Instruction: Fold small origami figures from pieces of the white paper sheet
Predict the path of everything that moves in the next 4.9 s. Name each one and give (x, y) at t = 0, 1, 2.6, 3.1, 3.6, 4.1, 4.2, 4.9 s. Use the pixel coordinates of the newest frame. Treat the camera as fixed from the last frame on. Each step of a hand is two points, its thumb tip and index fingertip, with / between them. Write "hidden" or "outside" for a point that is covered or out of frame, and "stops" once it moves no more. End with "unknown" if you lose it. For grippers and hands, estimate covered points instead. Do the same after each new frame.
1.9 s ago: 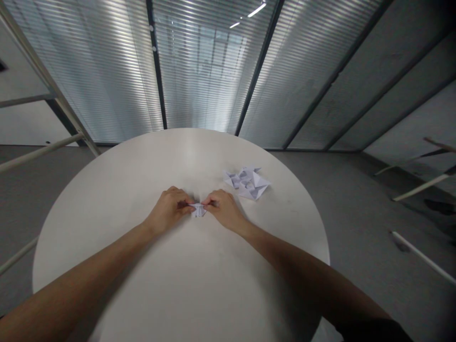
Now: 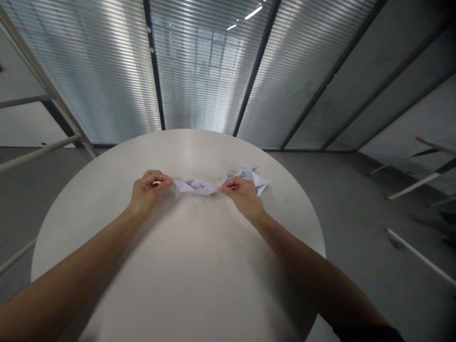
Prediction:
white origami paper boat: (195, 188) (224, 185) (224, 185) (224, 185) (224, 185) (224, 185) (224, 185) (205, 188)
left hand: (173, 182)/(170, 182) (152, 226)/(154, 164) unknown
right hand: (221, 187)/(223, 188) (263, 248)/(252, 174) unknown

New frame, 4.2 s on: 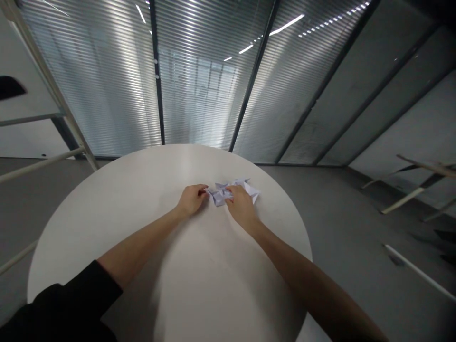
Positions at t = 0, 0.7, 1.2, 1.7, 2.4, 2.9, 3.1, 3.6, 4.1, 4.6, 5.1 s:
white origami paper boat: (218, 197) (199, 198) (193, 202) (190, 203) (198, 208) (195, 204) (192, 205) (200, 205) (193, 203) (192, 201) (191, 207)
left hand: (207, 195)/(211, 191) (187, 192)/(189, 193) (184, 201)/(188, 200) (186, 200)/(180, 196) (190, 216)/(193, 202) (187, 211)/(187, 213) (187, 210)/(186, 210) (192, 213)/(197, 212) (191, 205)/(193, 201) (189, 204)/(192, 207) (190, 208)/(188, 201)
right hand: (229, 198)/(224, 190) (221, 193)/(214, 189) (205, 199)/(201, 198) (200, 212)/(194, 193) (198, 211)/(195, 193) (198, 211)/(197, 205) (198, 210)/(199, 211) (202, 207)/(202, 203) (203, 205)/(200, 199) (202, 203)/(200, 206) (202, 205)/(202, 203)

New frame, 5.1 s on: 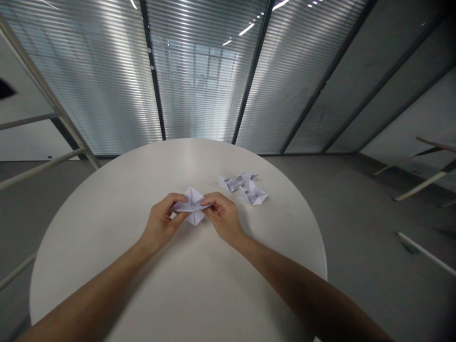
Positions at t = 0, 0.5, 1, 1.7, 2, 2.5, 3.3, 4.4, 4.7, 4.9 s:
white origami paper boat: (193, 206) (195, 212) (200, 206) (193, 203) (193, 197) (192, 199) (195, 203) (194, 210) (193, 216) (191, 206)
left hand: (190, 211)/(187, 204) (187, 209)/(188, 210) (190, 208)/(194, 199) (180, 205)/(186, 196) (181, 206)/(186, 202) (187, 206)/(182, 197) (187, 210)/(182, 186) (185, 208)/(187, 207) (183, 205)/(185, 206) (183, 202)/(180, 210)
right hand: (202, 207)/(203, 205) (204, 203)/(206, 207) (199, 210)/(199, 204) (205, 206)/(203, 201) (212, 203)/(206, 195) (204, 208)/(205, 197) (206, 207)/(210, 189) (204, 214)/(207, 189) (199, 241)/(196, 208) (199, 215)/(197, 209)

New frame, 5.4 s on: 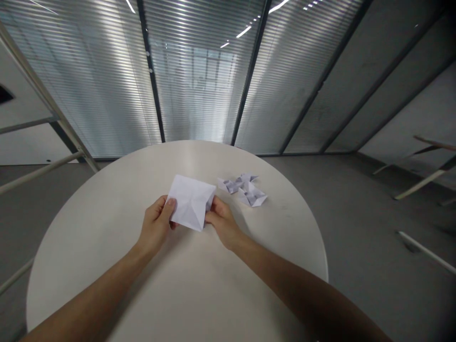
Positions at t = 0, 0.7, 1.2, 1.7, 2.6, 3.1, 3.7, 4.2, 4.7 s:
white origami paper boat: (191, 201) (198, 208) (192, 213) (200, 216) (196, 232) (194, 231) (195, 228) (193, 231) (187, 236)
left hand: (177, 201)/(178, 211) (182, 214)/(187, 212) (169, 211)/(179, 208) (187, 228)/(187, 217) (177, 219)/(186, 221) (173, 237)/(172, 230) (168, 237)/(173, 227) (166, 215)/(171, 205) (157, 238)/(177, 222)
right hand: (200, 213)/(199, 201) (201, 210)/(202, 210) (217, 213)/(202, 211) (219, 225)/(213, 213) (210, 217)/(206, 209) (219, 229)/(211, 223) (227, 220)/(225, 221) (225, 211)/(219, 209) (213, 240)/(210, 231)

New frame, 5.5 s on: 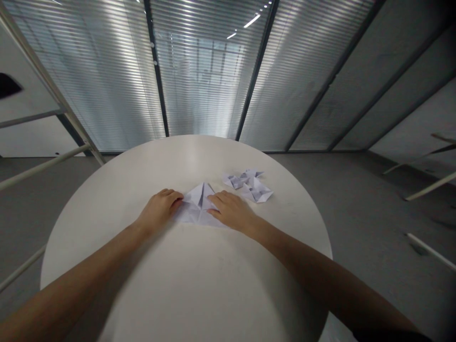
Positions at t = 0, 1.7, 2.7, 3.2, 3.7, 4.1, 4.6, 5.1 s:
white origami paper boat: (199, 206) (174, 196) (148, 189) (136, 186) stops
white origami paper boat: (259, 192) (259, 192) (262, 192) (254, 198) (206, 193) (205, 198) (198, 189) (203, 193)
right hand: (209, 212)/(209, 203) (222, 188)/(227, 183) (274, 194)/(267, 185) (268, 198)/(268, 198) (223, 187)/(233, 181) (210, 182)/(219, 179) (202, 200)/(195, 179) (205, 196)/(199, 183)

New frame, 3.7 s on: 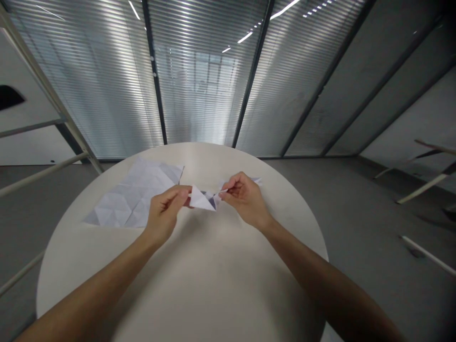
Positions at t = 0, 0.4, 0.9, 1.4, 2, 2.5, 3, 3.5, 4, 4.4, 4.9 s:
white origami paper boat: (205, 199) (204, 204) (198, 195) (202, 199) (194, 195) (195, 194) (198, 202) (202, 203) (197, 201) (203, 198) (209, 205)
left hand: (188, 194)/(196, 195) (198, 203)/(200, 207) (189, 196)/(187, 193) (198, 211)/(199, 197) (184, 200)/(190, 192) (193, 202)/(185, 191) (196, 207)/(190, 205) (194, 205)/(194, 205) (188, 196)/(186, 187) (191, 203)/(192, 188) (199, 222)/(208, 196)
right hand: (221, 193)/(230, 188) (209, 189)/(217, 186) (202, 206)/(195, 186) (204, 203)/(198, 189) (205, 201)/(202, 198) (204, 202)/(206, 192) (203, 206)/(207, 195) (206, 201)/(206, 201) (210, 204)/(204, 190) (203, 204)/(207, 194) (205, 205)/(206, 202)

